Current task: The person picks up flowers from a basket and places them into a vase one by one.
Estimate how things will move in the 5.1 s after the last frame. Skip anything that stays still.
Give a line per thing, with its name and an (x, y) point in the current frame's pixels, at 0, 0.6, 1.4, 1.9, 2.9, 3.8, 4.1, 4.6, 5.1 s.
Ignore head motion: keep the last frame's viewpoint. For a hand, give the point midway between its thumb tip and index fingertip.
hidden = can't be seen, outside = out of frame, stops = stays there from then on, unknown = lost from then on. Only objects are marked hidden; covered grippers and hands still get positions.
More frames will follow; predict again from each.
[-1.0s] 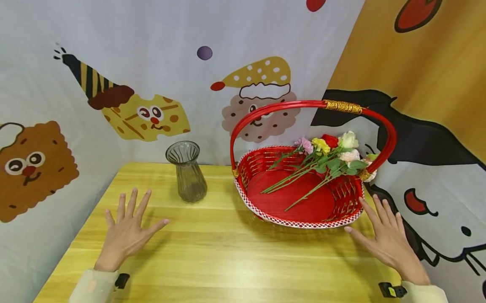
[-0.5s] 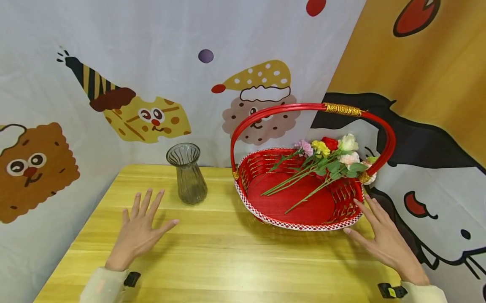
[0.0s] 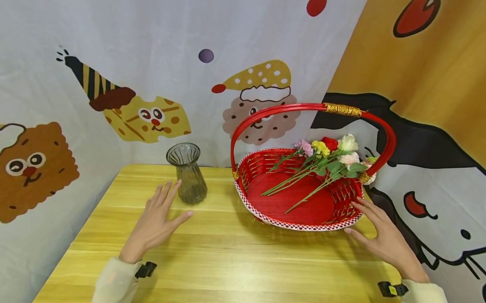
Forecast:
left hand: (186, 197) (203, 189) (235, 179) (257, 173) (276, 163) (282, 163) (281, 164) (279, 166) (274, 169)

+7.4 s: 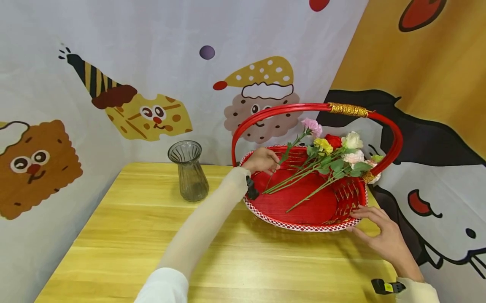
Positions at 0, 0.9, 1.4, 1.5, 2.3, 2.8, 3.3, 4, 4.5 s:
pink carnation: (292, 146) (287, 142) (290, 143) (290, 143) (267, 127) (234, 111) (198, 95) (164, 85) (179, 107)
left hand: (280, 166) (273, 165) (268, 164) (268, 162) (249, 152) (226, 141) (199, 125) (171, 113) (178, 129)

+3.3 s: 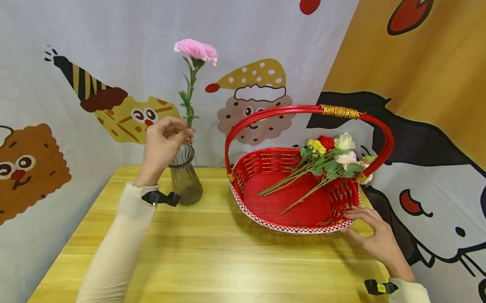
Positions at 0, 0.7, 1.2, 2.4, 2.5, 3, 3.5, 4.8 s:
pink carnation: (189, 97) (155, 87) (171, 109) (193, 132) (194, 134) stops
left hand: (191, 128) (162, 115) (170, 131) (181, 153) (182, 154) (183, 151) (178, 138) (227, 153)

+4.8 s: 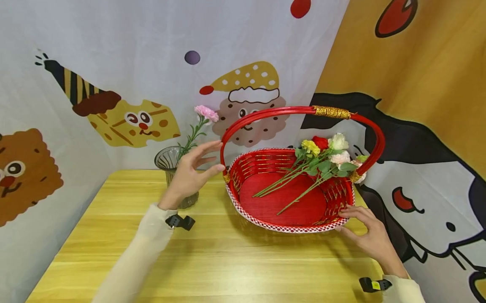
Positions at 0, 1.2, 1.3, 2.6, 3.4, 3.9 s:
left hand: (222, 155) (254, 161) (256, 161) (285, 159) (293, 165) (292, 168)

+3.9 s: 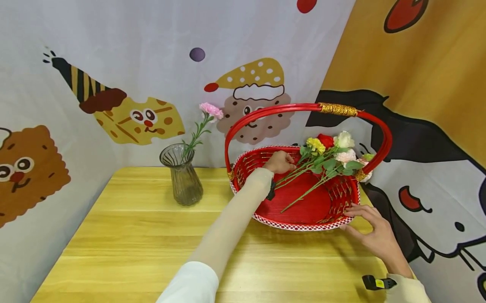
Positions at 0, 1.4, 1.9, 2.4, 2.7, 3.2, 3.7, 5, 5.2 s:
yellow carnation: (301, 162) (302, 160) (300, 156) (300, 147) (300, 146) (298, 149) (294, 155) (274, 161) (268, 156)
left hand: (297, 166) (296, 166) (295, 163) (296, 156) (296, 156) (295, 161) (290, 167) (272, 176) (266, 172)

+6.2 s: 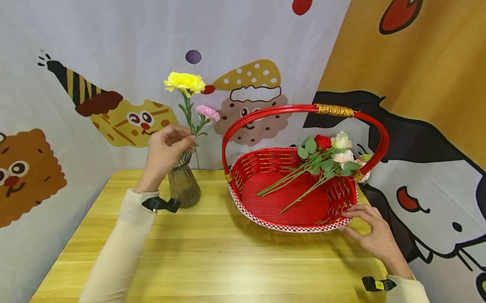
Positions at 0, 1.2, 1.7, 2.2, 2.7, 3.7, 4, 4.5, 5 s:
yellow carnation: (190, 120) (173, 124) (177, 135) (181, 149) (174, 151) stops
left hand: (194, 136) (176, 134) (178, 145) (175, 149) (166, 141) (209, 154) (221, 159) (239, 163) (261, 163)

